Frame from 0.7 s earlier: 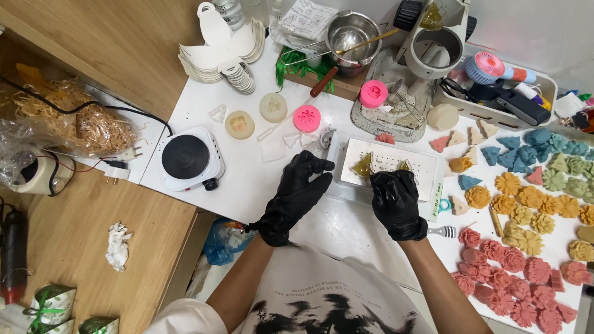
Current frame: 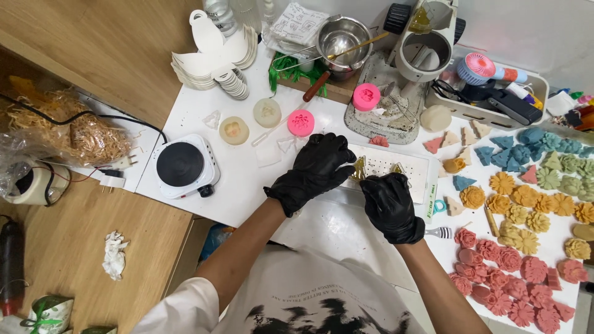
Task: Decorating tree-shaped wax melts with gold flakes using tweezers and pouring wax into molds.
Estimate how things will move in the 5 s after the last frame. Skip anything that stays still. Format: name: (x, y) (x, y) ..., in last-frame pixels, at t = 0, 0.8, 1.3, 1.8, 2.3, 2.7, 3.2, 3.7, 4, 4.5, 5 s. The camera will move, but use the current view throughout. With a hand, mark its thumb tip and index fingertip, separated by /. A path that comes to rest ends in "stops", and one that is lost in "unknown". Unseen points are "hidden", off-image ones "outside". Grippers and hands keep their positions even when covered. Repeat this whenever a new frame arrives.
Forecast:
metal tweezers: hidden (369, 176) (367, 173) (360, 180) (361, 178) (366, 178) (376, 185) (418, 197) (379, 177) (349, 178) (336, 180)
left hand: (350, 170)/(350, 160) (354, 167)/(351, 162) (337, 158)/(347, 153) (269, 181)/(280, 168) (266, 178)/(272, 169) (267, 179)/(273, 171) (271, 181)/(277, 172) (307, 177)/(309, 167) (358, 182)/(365, 171) (336, 185)/(337, 176) (325, 180)/(322, 175)
right hand: (371, 187)/(365, 182) (376, 184)/(376, 181) (378, 180)/(374, 177) (370, 187)/(366, 182) (371, 188)/(368, 186) (373, 187)/(374, 187) (382, 192)/(384, 193) (401, 194)/(408, 184) (403, 194)/(395, 179) (371, 192)/(365, 174) (360, 192)/(349, 186)

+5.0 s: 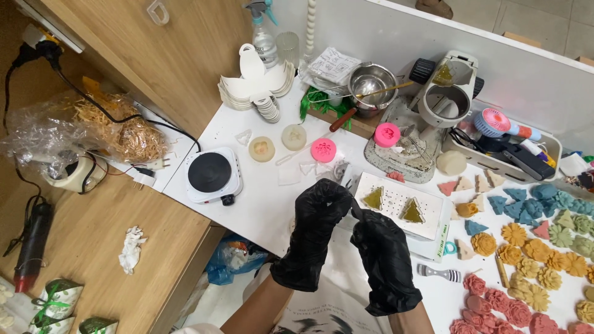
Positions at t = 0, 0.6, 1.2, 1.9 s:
metal tweezers: (356, 207) (352, 214) (350, 213) (346, 219)
left hand: (347, 204)/(345, 199) (332, 200)/(332, 195) (329, 203)/(332, 193) (326, 202)/(327, 194)
right hand: (377, 221)/(367, 215) (371, 230)/(366, 221) (369, 226)/(364, 218) (372, 234)/(367, 226)

